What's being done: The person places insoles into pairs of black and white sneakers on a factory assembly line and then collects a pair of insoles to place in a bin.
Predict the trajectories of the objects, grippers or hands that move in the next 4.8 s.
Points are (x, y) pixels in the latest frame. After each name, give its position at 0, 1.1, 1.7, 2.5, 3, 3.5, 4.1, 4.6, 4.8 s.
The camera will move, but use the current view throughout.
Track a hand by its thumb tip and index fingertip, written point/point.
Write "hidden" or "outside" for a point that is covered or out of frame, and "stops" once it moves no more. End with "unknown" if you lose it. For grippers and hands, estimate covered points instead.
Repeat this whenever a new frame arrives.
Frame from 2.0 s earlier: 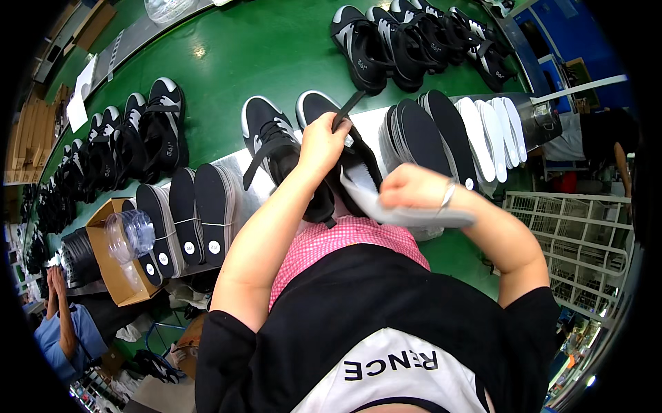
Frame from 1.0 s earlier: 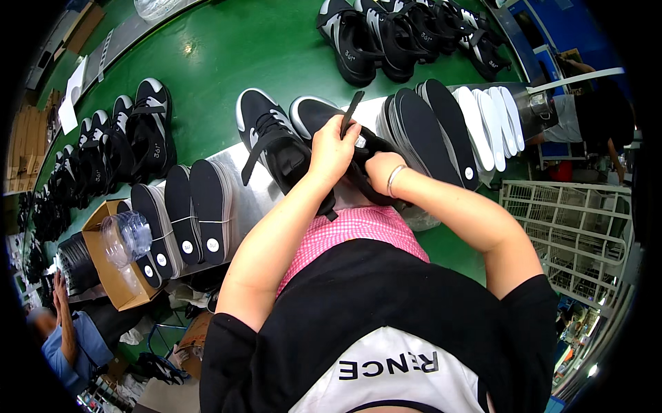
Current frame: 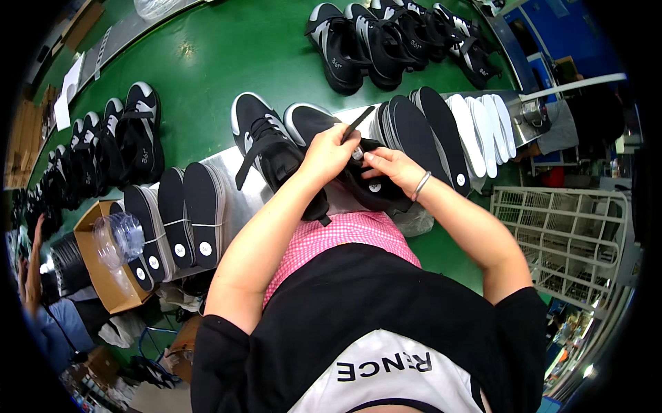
black and white sneaker: (269, 147) (269, 147) (216, 94) (172, 93) stops
black and white sneaker: (343, 155) (337, 152) (279, 113) (214, 81) stops
black and white sneaker: (335, 47) (335, 47) (335, 47) (301, 80) (312, 130) (308, 142) (296, 147) stops
black and white sneaker: (373, 45) (373, 45) (373, 45) (347, 67) (354, 126) stops
black insole with grey underside: (415, 137) (415, 137) (415, 137) (415, 137) (415, 137) (434, 124) (317, 160) (313, 159) (311, 160)
left hand: (357, 138)/(352, 134) (94, 249)/(80, 250) (245, 122)/(233, 100) (307, 114)/(281, 103) (303, 168)/(310, 150) (328, 137)/(319, 128) (295, 118)/(293, 128) (293, 120)/(294, 131) (289, 120)/(294, 129)
right hand: (361, 161)/(358, 164) (360, 182)/(362, 161) (362, 121)/(363, 99) (340, 154)/(339, 142) (396, 174)/(397, 152) (436, 152)/(449, 144) (318, 183)/(328, 171) (322, 175)/(322, 171) (331, 183)/(331, 175)

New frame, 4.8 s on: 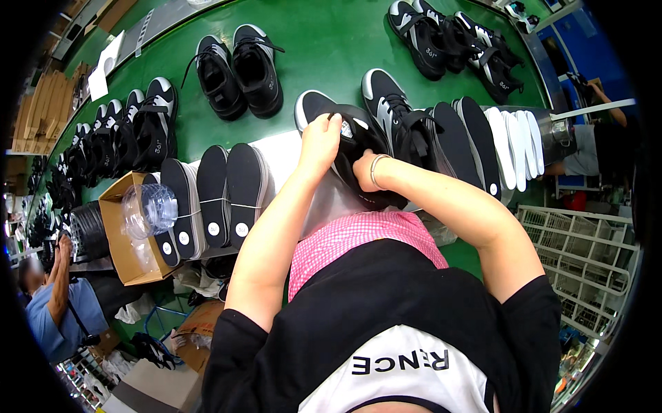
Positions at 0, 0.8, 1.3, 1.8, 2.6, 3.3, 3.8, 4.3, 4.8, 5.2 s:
black and white sneaker: (342, 145) (347, 145) (347, 148) (316, 139) stops
black and white sneaker: (398, 124) (398, 124) (398, 124) (398, 124) (398, 124) (387, 135) stops
black insole with grey underside: (352, 157) (365, 170) (318, 180) stops
black insole with grey underside: (455, 147) (455, 147) (455, 147) (455, 147) (455, 149) (478, 201) (429, 170) (402, 156) (408, 156) (401, 161)
left hand: (337, 115)/(340, 124) (341, 114)/(340, 120) (354, 126)/(353, 130) (387, 183)/(383, 168) (405, 165)/(401, 102) (398, 121)/(385, 109) (399, 121)/(391, 115) (399, 122)/(392, 116) (398, 122)/(390, 115) (399, 127)/(396, 118)
right hand: (369, 182)/(369, 174) (378, 207)/(387, 203) (359, 142)/(362, 152) (398, 187)/(397, 189) (461, 155)/(469, 144) (470, 194)/(475, 207) (447, 206)/(453, 187) (410, 168)/(410, 167) (419, 180)/(414, 178) (399, 167)/(391, 165)

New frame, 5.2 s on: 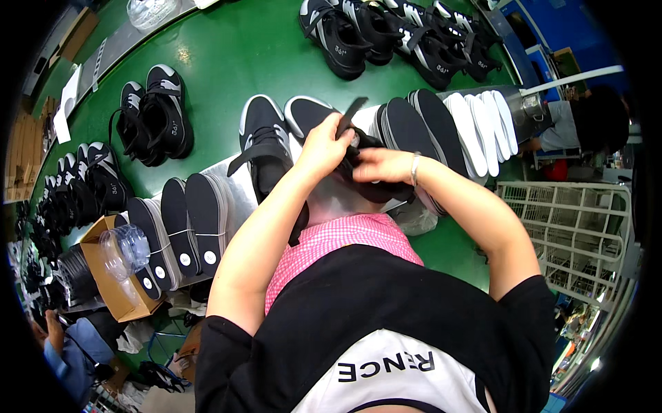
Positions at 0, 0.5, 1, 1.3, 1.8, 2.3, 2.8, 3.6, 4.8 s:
black and white sneaker: (268, 155) (268, 155) (268, 155) (268, 155) (229, 103) (173, 90) stops
black and white sneaker: (341, 147) (335, 152) (339, 150) (330, 148) (290, 109) (214, 79) stops
black and white sneaker: (332, 38) (332, 38) (332, 38) (332, 38) (332, 38) (312, 31) (290, 75) (306, 152) (299, 149)
black and white sneaker: (367, 29) (367, 29) (367, 29) (367, 29) (367, 29) (342, 11) (323, 49) (352, 136) (352, 136)
black insole with grey underside: (357, 168) (348, 178) (348, 178) (348, 178) hidden hidden hidden hidden hidden
black insole with grey underside: (411, 132) (411, 132) (411, 132) (411, 132) (411, 132) (411, 132) (411, 132) (417, 143) (322, 176)
left hand: (350, 133)/(347, 123) (345, 131)/(340, 118) (133, 209)/(127, 198) (151, 213)/(131, 206) (258, 132)/(240, 87) (33, 159)/(119, 13) unknown
right hand: (354, 175)/(348, 172) (384, 150)/(380, 159) (390, 156)/(388, 142) (361, 186)/(357, 167) (342, 151)/(340, 137) (337, 69)/(344, 54) (314, 99)/(329, 88) (421, 163)/(430, 149) (335, 203)/(342, 180)

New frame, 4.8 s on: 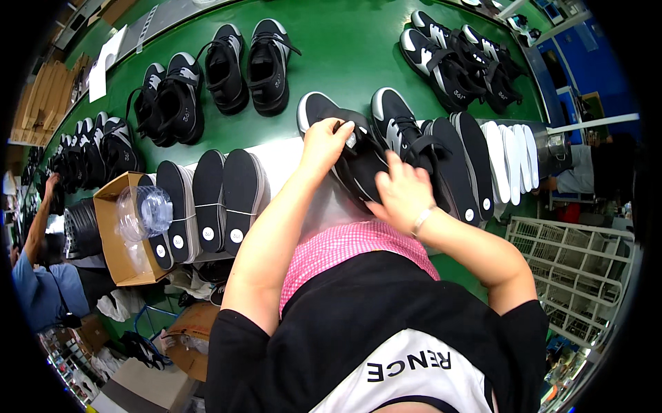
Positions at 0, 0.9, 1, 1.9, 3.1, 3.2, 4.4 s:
black and white sneaker: (344, 147) (343, 150) (342, 151) (342, 154) (317, 146) stops
black and white sneaker: (403, 134) (403, 134) (403, 134) (403, 134) (403, 134) (403, 134) (383, 154)
black insole with grey underside: (369, 173) (353, 165) (352, 166) (367, 184) stops
black insole with grey underside: (454, 165) (454, 165) (454, 165) (454, 165) (454, 165) (454, 165) (423, 187)
left hand: (352, 122)/(345, 126) (354, 128)/(349, 129) (353, 128)/(348, 129) (351, 134)/(347, 136) (375, 177)/(364, 119) (389, 181)/(383, 119) (401, 138)/(389, 131)
right hand: (375, 202)/(385, 181) (367, 183)/(367, 178) (367, 181)/(364, 180) (352, 152)/(353, 162) (429, 195)/(436, 178) (441, 185)/(448, 171) (435, 220)/(443, 203)

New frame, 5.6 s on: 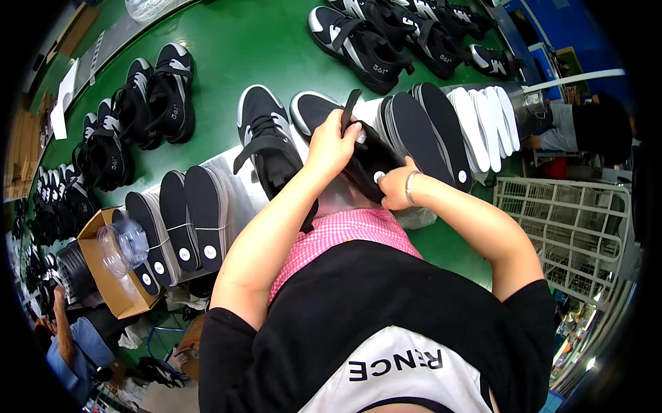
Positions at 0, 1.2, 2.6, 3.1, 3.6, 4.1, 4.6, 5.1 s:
black and white sneaker: (356, 50) (356, 50) (321, 46) (303, 135) (305, 149) (300, 152) (293, 156) (293, 154)
black and white sneaker: (372, 18) (372, 18) (352, 13) (347, 102) (346, 120) stops
black insole with grey underside: (372, 168) (356, 180) hidden hidden hidden hidden hidden hidden
black insole with grey underside: (418, 136) (418, 136) (418, 136) (418, 136) (429, 119) (339, 183) (320, 173) (310, 163)
left hand: (358, 126)/(348, 122) (210, 170)/(206, 161) (300, 126)/(285, 113) (325, 175)/(301, 143) (316, 124)/(308, 124) (295, 121)/(293, 128) (293, 123)/(292, 130) (291, 123)/(290, 135)
right hand: (387, 200)/(388, 188) (391, 166)/(387, 156) (353, 63)/(356, 57) (363, 178)/(370, 175) (425, 144)/(439, 136) (321, 176)/(326, 171) (333, 188)/(334, 184) (328, 182)/(326, 177)

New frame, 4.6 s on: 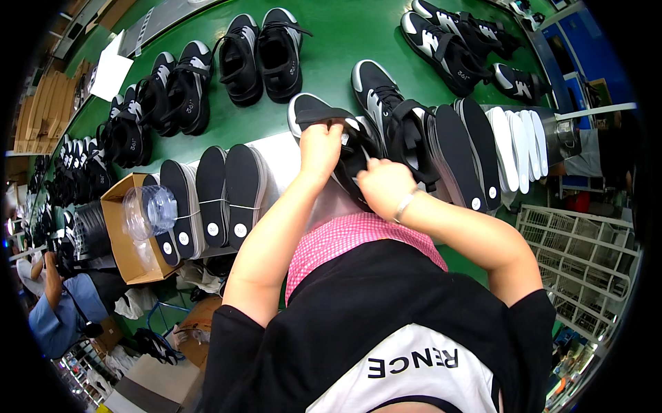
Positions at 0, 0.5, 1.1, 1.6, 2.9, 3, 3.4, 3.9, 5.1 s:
black and white sneaker: (337, 148) (338, 146) (339, 148) (340, 151) (318, 141) stops
black and white sneaker: (393, 121) (393, 121) (393, 121) (393, 121) (393, 121) (398, 131) (389, 141) (386, 138) (386, 146)
black insole with grey underside: (360, 168) (350, 159) (359, 166) (366, 181) hidden hidden hidden hidden hidden
black insole with grey underside: (458, 157) (458, 157) (458, 157) (458, 157) (458, 157) (458, 157) (502, 152) (415, 189) hidden
left hand: (340, 118)/(337, 125) (338, 117)/(334, 129) (343, 126)/(340, 128) (347, 121)/(349, 128) (391, 163)/(398, 104) (392, 151)/(390, 104) (394, 135)/(390, 120) (404, 131)/(395, 125) (404, 133)/(397, 130)
right hand: (370, 186)/(371, 182) (364, 181)/(363, 176) (356, 200)/(359, 184) (353, 148)/(355, 155) (470, 155)/(482, 148) (470, 159)/(483, 153) (499, 150)/(499, 160) (405, 178)/(410, 172) (406, 185)/(404, 181)

